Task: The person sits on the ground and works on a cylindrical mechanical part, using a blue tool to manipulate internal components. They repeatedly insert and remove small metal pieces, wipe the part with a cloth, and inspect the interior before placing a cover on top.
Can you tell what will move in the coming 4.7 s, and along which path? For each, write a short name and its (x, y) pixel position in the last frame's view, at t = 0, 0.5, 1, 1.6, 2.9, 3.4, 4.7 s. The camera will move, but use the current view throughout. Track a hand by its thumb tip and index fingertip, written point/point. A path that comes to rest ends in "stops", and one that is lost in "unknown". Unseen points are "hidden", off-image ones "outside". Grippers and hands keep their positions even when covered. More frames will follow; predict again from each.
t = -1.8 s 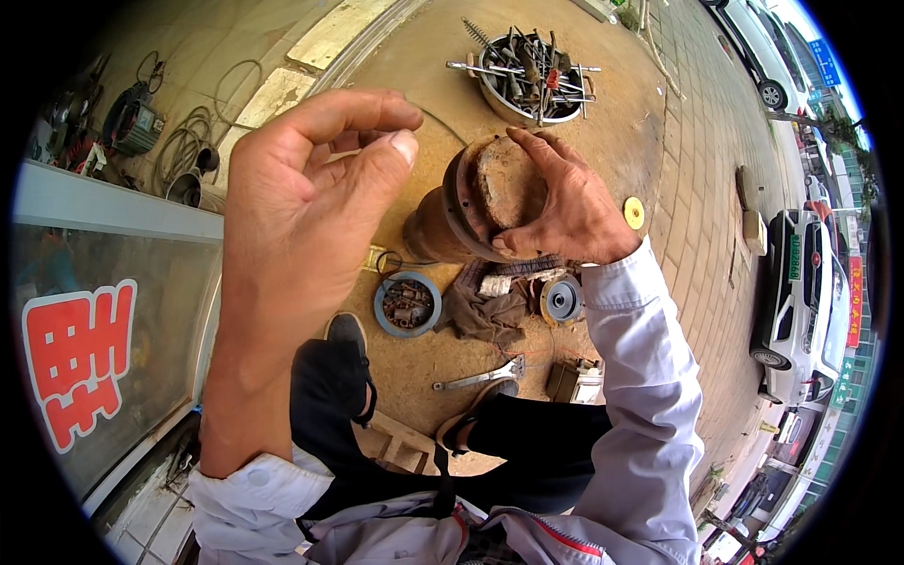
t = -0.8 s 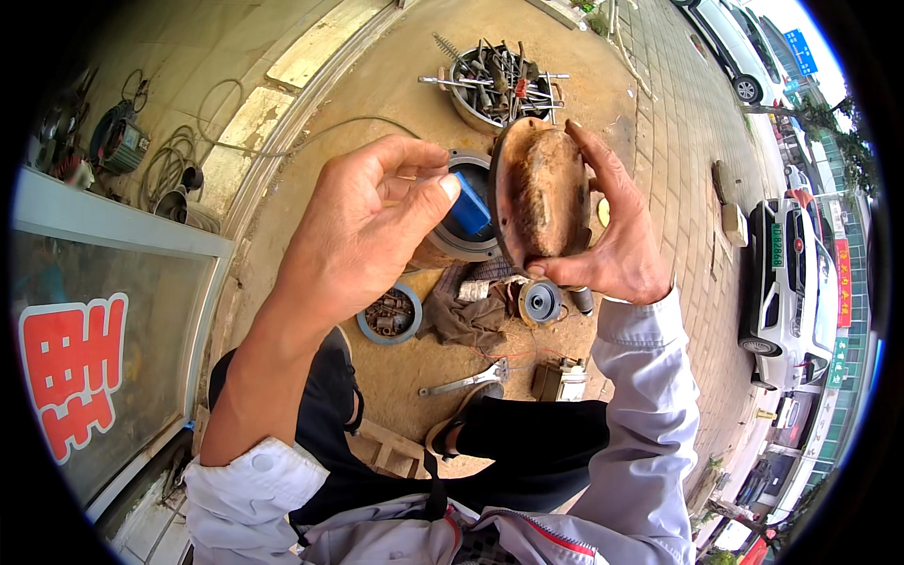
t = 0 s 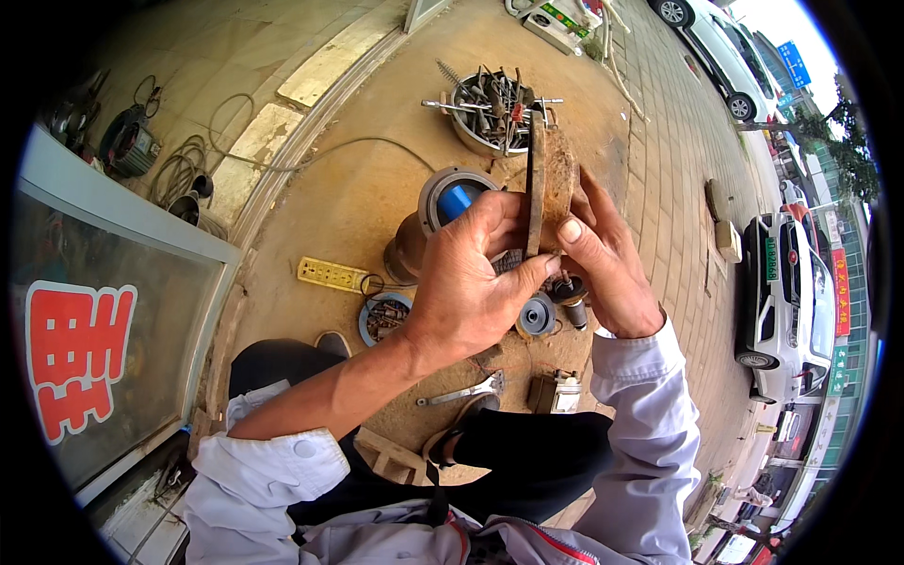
rusty round metal cover: (551, 188) (575, 212) (571, 213) (493, 207) (465, 215) stops
left hand: (558, 258)/(548, 207) (547, 308)/(543, 254) (451, 361)/(465, 338) (447, 350)/(454, 334) (408, 301)/(409, 277) (408, 253)/(410, 187) (414, 247)/(421, 179)
right hand: (567, 221)/(576, 177) (641, 214)/(587, 184) (615, 222)/(582, 176) (492, 250)/(500, 159) (477, 261)/(466, 171) (480, 263)/(467, 174) (483, 262)/(472, 176)

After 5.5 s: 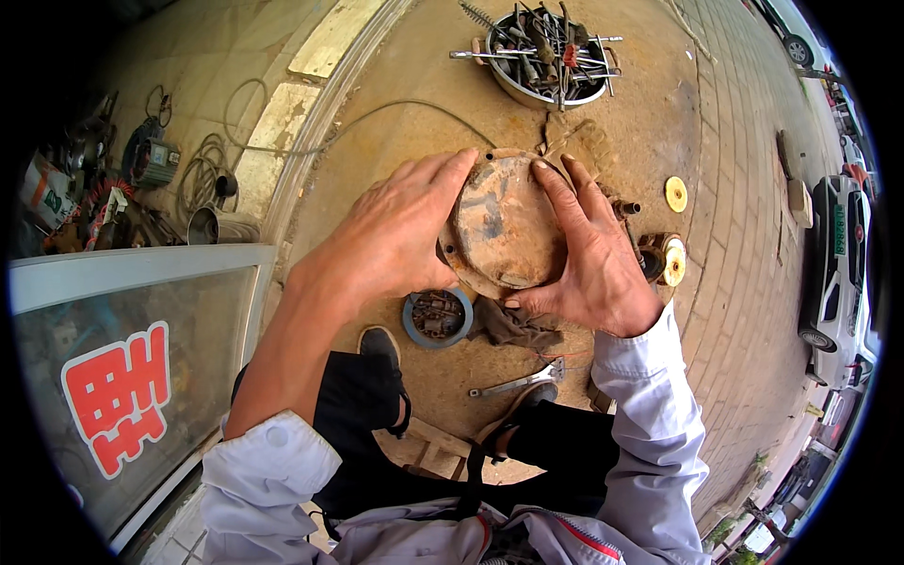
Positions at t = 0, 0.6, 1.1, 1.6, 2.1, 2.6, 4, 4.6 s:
left hand: (449, 271)/(464, 151) (443, 269)/(451, 149) (444, 270)/(458, 154) (442, 270)/(454, 157) (433, 264)/(450, 156) (438, 269)/(452, 161) (436, 261)/(450, 154) (417, 246)/(419, 147)
right hand: (521, 298)/(544, 166) (514, 291)/(555, 161) (515, 293)/(555, 168) (509, 301)/(551, 170) (513, 296)/(554, 179) (506, 301)/(554, 178) (509, 294)/(552, 171) (506, 279)/(552, 162)

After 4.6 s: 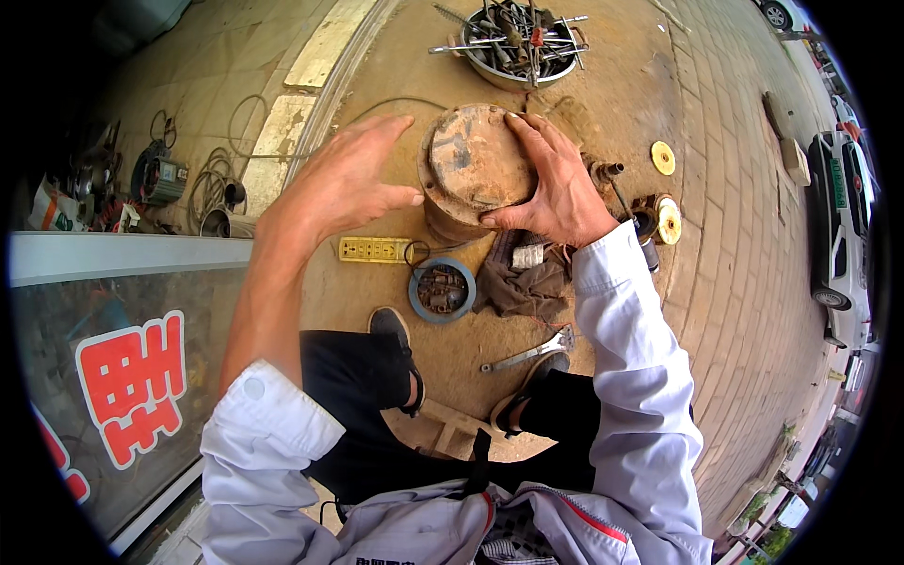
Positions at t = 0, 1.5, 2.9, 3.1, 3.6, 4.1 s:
brown and white quilted cloth: (523, 253) (523, 253) (609, 324) (604, 359) (560, 426) (568, 371)
left hand: (404, 197)/(400, 116) (472, 322)/(477, 286) (613, 318)/(605, 316) (575, 369)/(588, 283) (552, 376)/(553, 354) (549, 349)/(545, 290)
right hand: (490, 224)/(516, 116) (545, 380)/(547, 375) (593, 337)/(611, 294) (593, 343)/(597, 337) (580, 355)/(587, 340) (715, 405)/(677, 336)

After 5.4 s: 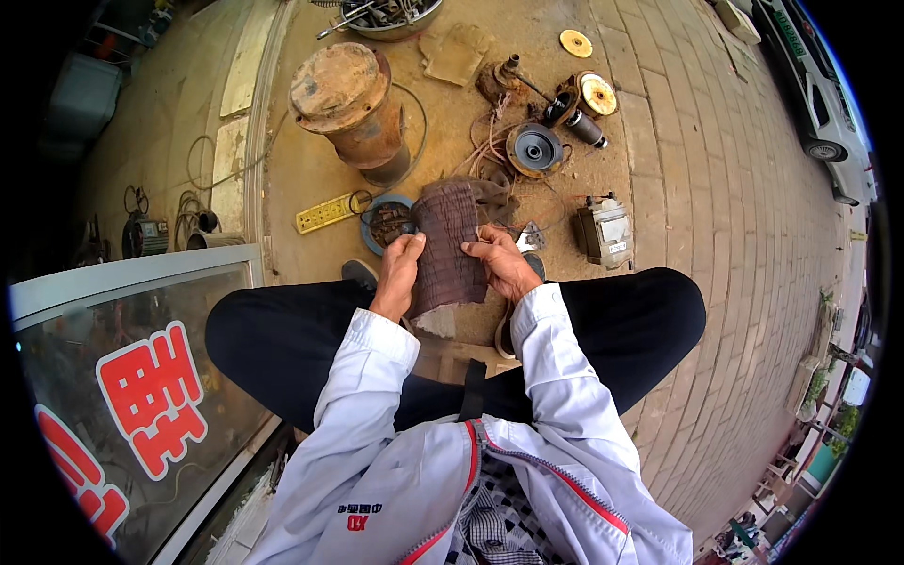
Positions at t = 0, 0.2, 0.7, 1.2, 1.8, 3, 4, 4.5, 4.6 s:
brown and white quilted cloth: (448, 254) (460, 239) (446, 226) (410, 212) (490, 271) (456, 282) (484, 275) (456, 270) (447, 270)
left hand: (426, 238)/(432, 246) (440, 240)/(428, 218) (408, 239)/(420, 214) (366, 198)/(403, 182) (453, 289)/(417, 208) (452, 246)/(468, 219) (407, 303)/(441, 240) (391, 299)/(420, 204) (414, 277)/(414, 189)
right hand: (462, 245)/(456, 245) (471, 223)/(461, 222) (489, 219)/(479, 190) (440, 306)/(446, 213) (500, 239)/(484, 219) (464, 257)/(453, 216) (514, 233)/(507, 199) (502, 257)/(496, 206) (463, 273)/(461, 230)

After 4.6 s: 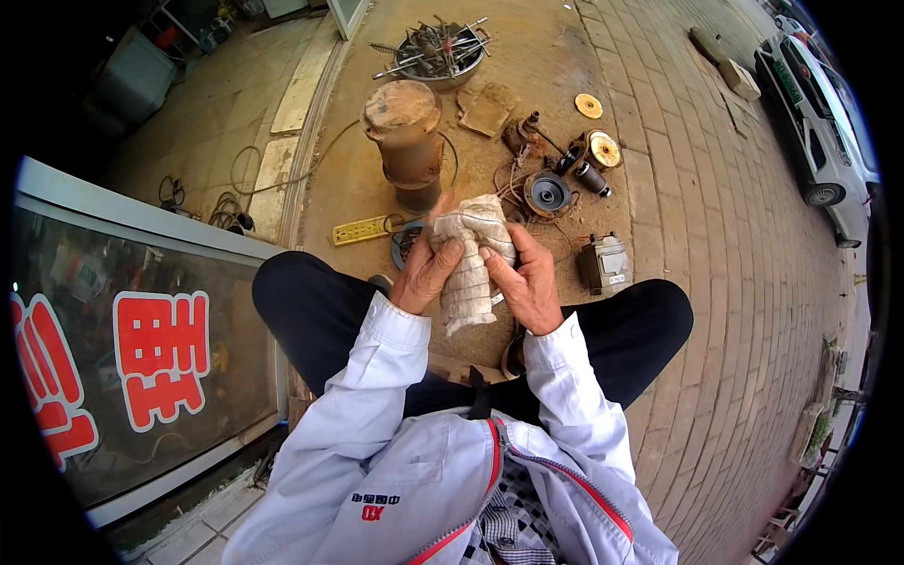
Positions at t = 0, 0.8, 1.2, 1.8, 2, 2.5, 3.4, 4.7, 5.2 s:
brown and white quilted cloth: (470, 257) (481, 268) (467, 290) (452, 266) (453, 269) (445, 259) (467, 271) (465, 264) (491, 279)
left hand: (450, 242)/(450, 194) (471, 262)/(463, 234) (479, 278)/(476, 260) (436, 238)/(438, 228) (456, 248)/(457, 236) (426, 228)/(429, 218) (464, 273)/(464, 255) (450, 260)/(463, 251) (479, 287)/(468, 278)
right hand: (485, 251)/(484, 223) (499, 265)/(507, 226) (474, 291)/(477, 247) (489, 290)/(491, 252) (476, 274)/(471, 241) (621, 232)/(542, 197) (476, 282)/(484, 271) (471, 299)/(460, 270) (490, 310)/(494, 293)

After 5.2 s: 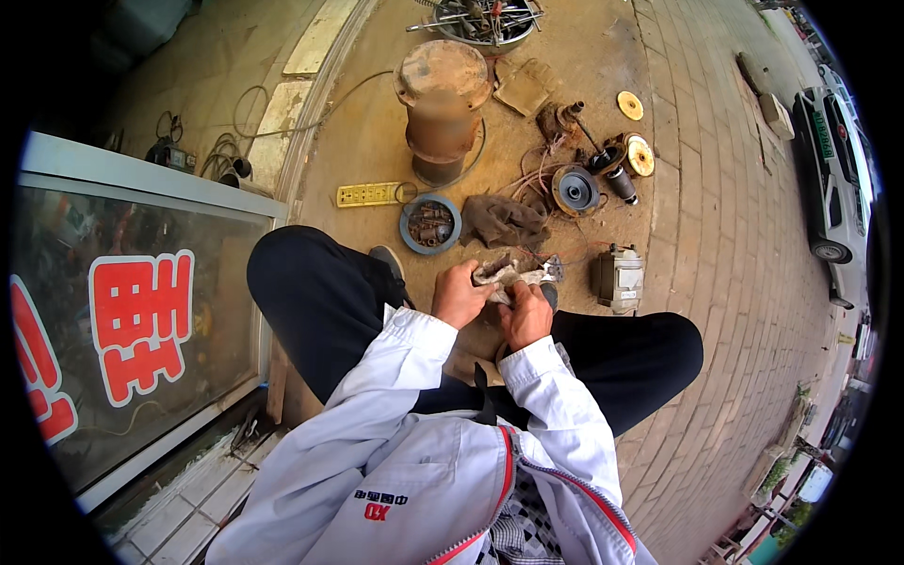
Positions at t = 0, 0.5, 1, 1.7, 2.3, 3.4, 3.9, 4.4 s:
brown and white quilted cloth: (508, 277) (503, 274) (478, 259) (508, 237) (492, 231) (463, 259) (461, 256) (470, 262)
left hand: (495, 283)/(484, 271) (486, 284)/(478, 277) (476, 247)/(471, 263) (433, 225)/(485, 203) (478, 224)/(487, 228) (453, 241)/(450, 235) (453, 241)/(447, 233) (452, 232)/(434, 204)
right hand: (502, 309)/(510, 292) (496, 303)/(498, 275) (486, 288)/(501, 291) (500, 286)/(512, 263) (468, 259)/(481, 239) (477, 303)/(474, 285) (476, 302)/(483, 297) (481, 307)/(487, 289)

